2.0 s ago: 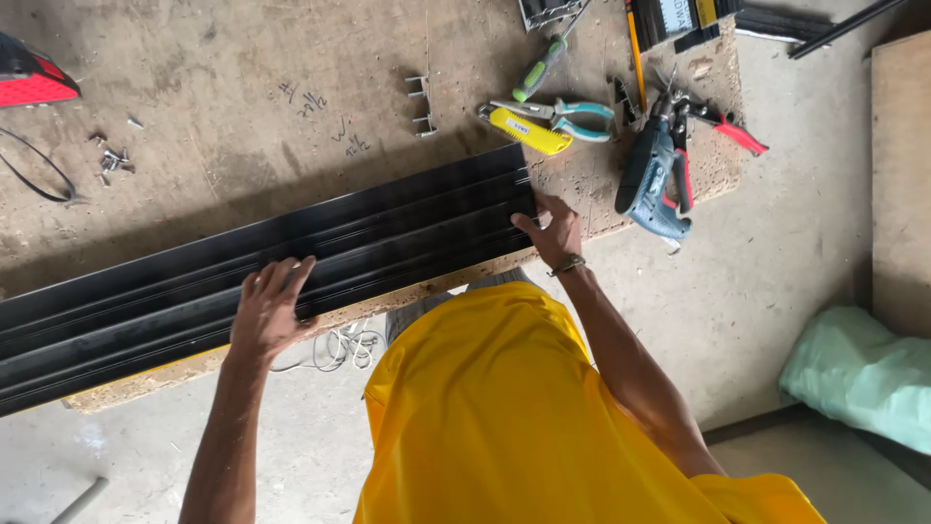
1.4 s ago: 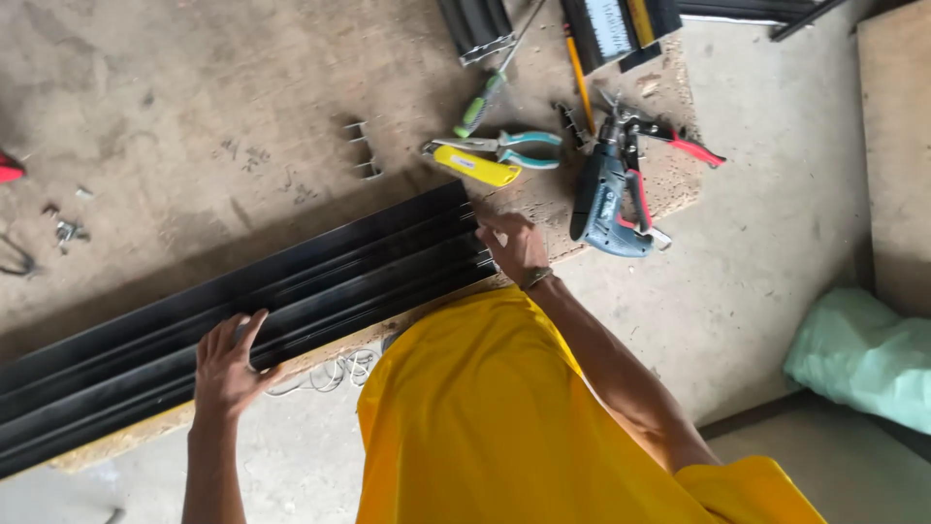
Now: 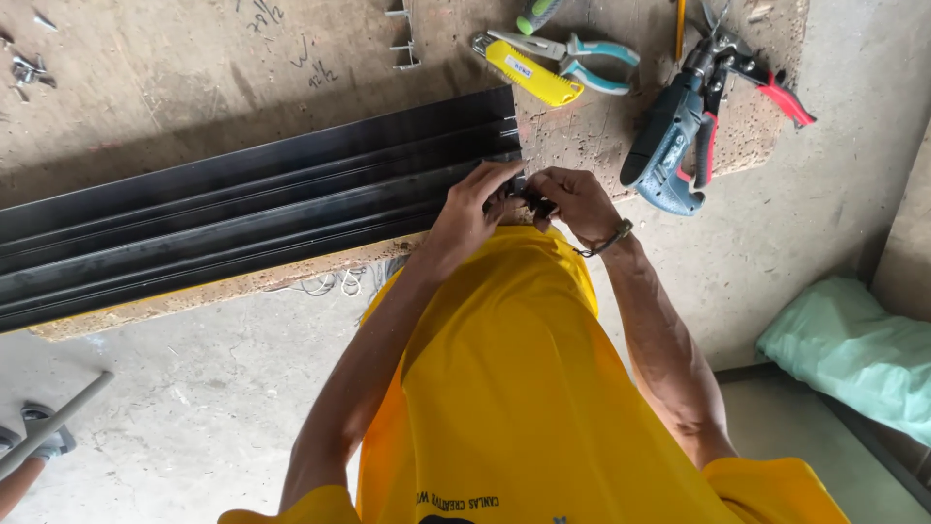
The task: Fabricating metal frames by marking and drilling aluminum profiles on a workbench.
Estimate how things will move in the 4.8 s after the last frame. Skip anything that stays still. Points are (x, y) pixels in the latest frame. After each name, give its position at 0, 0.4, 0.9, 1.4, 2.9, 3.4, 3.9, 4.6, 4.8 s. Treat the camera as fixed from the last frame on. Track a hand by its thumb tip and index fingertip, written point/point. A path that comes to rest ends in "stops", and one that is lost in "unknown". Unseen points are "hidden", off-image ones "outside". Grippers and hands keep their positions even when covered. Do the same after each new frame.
long black aluminum profile with yellow edge: (259, 250) (266, 249) (268, 245) (275, 241) (282, 235) (287, 231) (283, 232) (288, 237) (291, 234)
long black aluminum profile: (255, 183) (255, 183) (255, 183) (255, 183) (255, 183) (255, 183) (258, 176) (268, 158) (268, 158)
yellow utility knife: (529, 71) (529, 71) (529, 71) (529, 71) (529, 71) (529, 71) (529, 71) (518, 72) (562, 101)
small black aluminum profile offcut: (527, 196) (525, 199) (528, 189) (525, 180) stops
left hand: (518, 195)/(530, 153) (520, 195)/(540, 141) (453, 160)/(452, 161) (497, 203)/(487, 206) (532, 197)/(522, 148) (531, 198)/(525, 146) (480, 156)/(472, 115) (523, 209)/(505, 144) (535, 212)/(518, 146)
right hand: (537, 178)/(526, 187) (528, 197)/(534, 182) (532, 187)/(530, 181) (527, 179)/(527, 173) (520, 175)/(523, 171) (524, 172)/(527, 171) (542, 145)/(542, 148) (556, 84)/(542, 65) (535, 126)/(545, 106)

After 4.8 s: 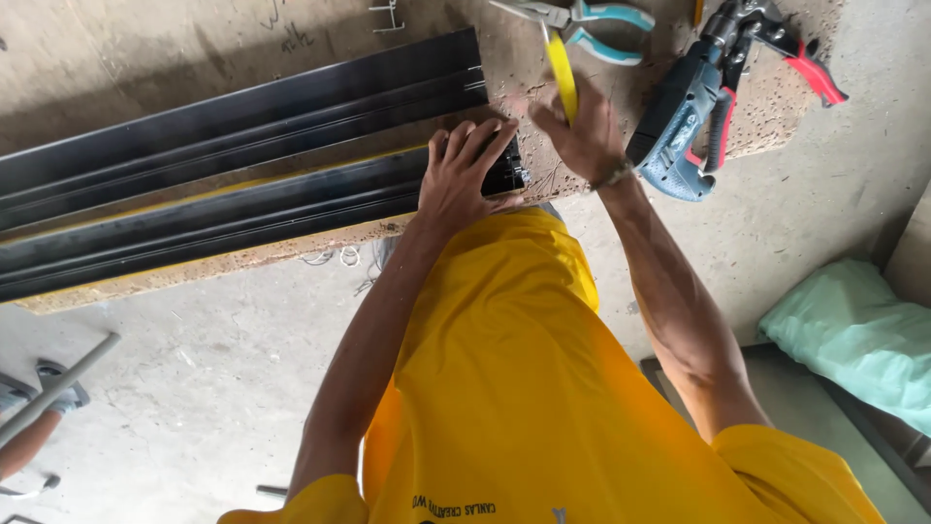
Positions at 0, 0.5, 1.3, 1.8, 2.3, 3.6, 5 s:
long black aluminum profile with yellow edge: (262, 221) (272, 219) (277, 211) (278, 206) (281, 205) (276, 204) (278, 214)
yellow utility knife: (561, 76) (529, 117) (554, 150) (561, 112) (561, 121) (598, 172) (576, 145)
right hand: (531, 104)/(543, 81) (512, 136)/(519, 131) (532, 166)/(533, 153) (529, 135)/(539, 130) (532, 138)/(533, 126) (597, 222)/(590, 184) (584, 152)/(565, 130)

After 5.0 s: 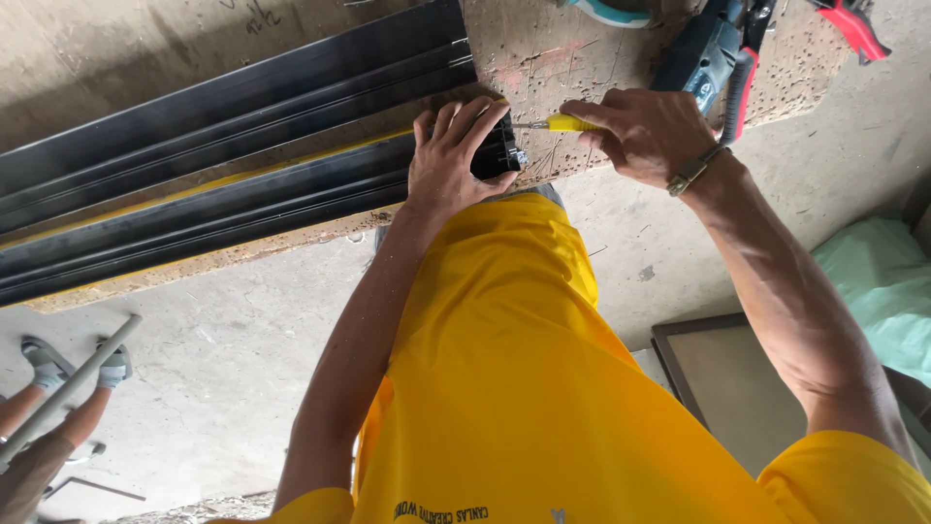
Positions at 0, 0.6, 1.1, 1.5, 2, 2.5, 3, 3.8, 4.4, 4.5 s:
yellow utility knife: (575, 124) (572, 116) (569, 115) (569, 117) (596, 140) (573, 127) (570, 122) (581, 160) (572, 156) (573, 155)
right hand: (584, 130)/(563, 106) (586, 124)/(561, 97) (584, 120)/(558, 99) (582, 123)/(557, 101) (607, 152)/(588, 123) (576, 136)/(558, 112) (574, 134)/(555, 107) (587, 169)/(567, 143) (577, 165)/(558, 141) (576, 164)/(559, 140)

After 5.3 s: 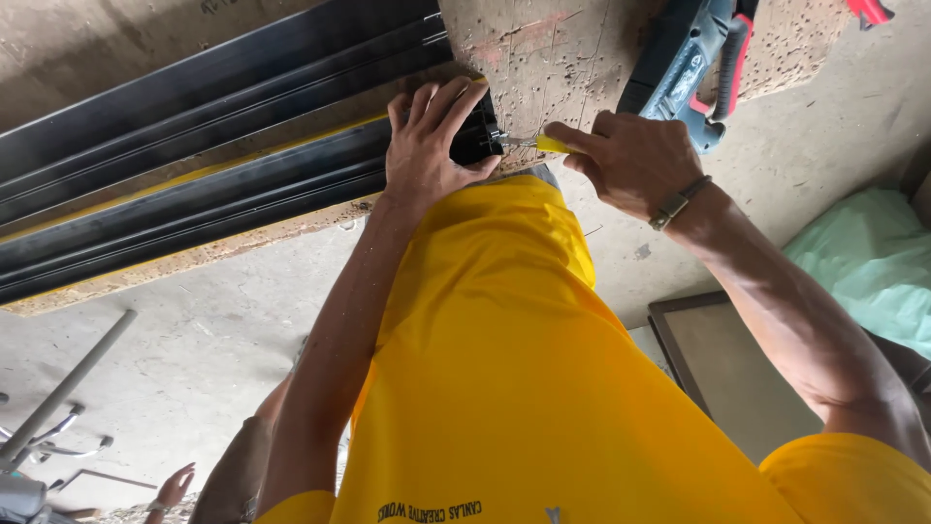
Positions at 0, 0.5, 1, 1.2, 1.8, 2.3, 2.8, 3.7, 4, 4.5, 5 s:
long black aluminum profile with yellow edge: (244, 202) (243, 204) (243, 205) (241, 203) (240, 204) (228, 210) (217, 213) (199, 217) stops
long black aluminum profile: (223, 96) (223, 96) (223, 96) (223, 96) (223, 96) (223, 96) (223, 96) (223, 96) (223, 96) (198, 130) (193, 136)
yellow utility knife: (561, 144) (553, 139) (554, 134) (554, 134) (600, 109) (557, 104) (518, 91) outside outside outside outside
small black aluminum profile offcut: (493, 124) (491, 125) (492, 124) (492, 123) (495, 126) (494, 128) (490, 125) (423, 38) (407, 16) (430, 38) (430, 44)
left hand: (494, 152)/(482, 87) (492, 152)/(483, 86) (494, 154)/(482, 86) (494, 153)/(482, 86) (494, 158)/(485, 83) (495, 155)/(484, 87) (498, 166)/(476, 83) (446, 53)/(435, 50) (424, 8)/(428, 76) (432, 98)/outside (449, 81)/outside
right hand: (567, 156)/(548, 128) (559, 148)/(537, 123) (559, 141)/(537, 120) (558, 143)/(538, 120) (585, 140)/(605, 90) (515, 136)/(531, 117) (490, 131)/(508, 116) (445, 57)/(480, 26) (420, 40)/(458, 17) (442, 45)/(458, 26) (439, 51)/(461, 33)

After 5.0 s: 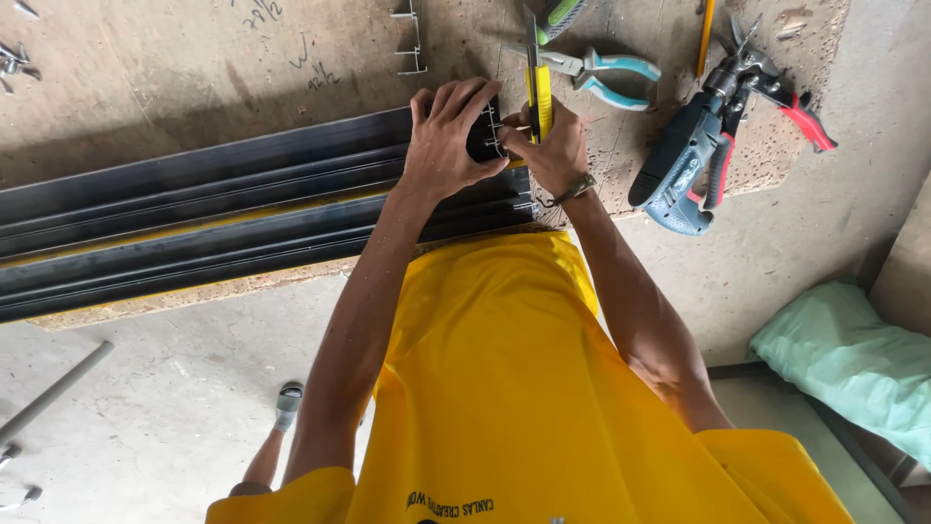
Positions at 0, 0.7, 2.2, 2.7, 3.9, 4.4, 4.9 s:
yellow utility knife: (538, 96) (551, 106) (550, 126) (536, 83) (541, 84) (543, 100) (539, 129)
right hand: (501, 134)/(521, 122) (522, 134)/(534, 129) (531, 154)/(533, 147) (514, 109)/(524, 106) (506, 123)/(525, 111) (519, 132)/(527, 125) (521, 171)/(526, 156)

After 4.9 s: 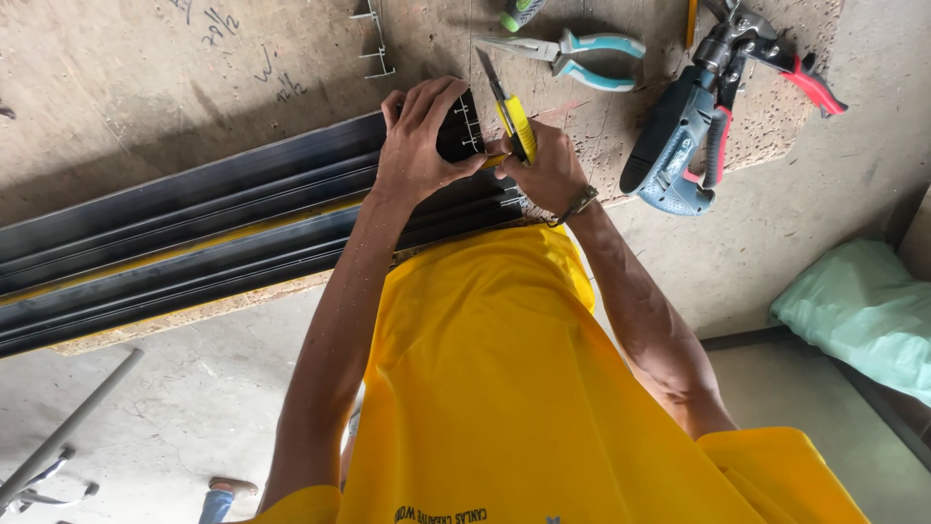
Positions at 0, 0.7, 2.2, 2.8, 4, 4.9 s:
yellow utility knife: (515, 124) (520, 132) (575, 124) (566, 122) (551, 107) (551, 115)
right hand: (501, 169)/(504, 153) (498, 168)/(505, 162) (548, 146)/(550, 152) (552, 130)/(549, 104) (542, 118)/(537, 94) (545, 123)/(539, 100)

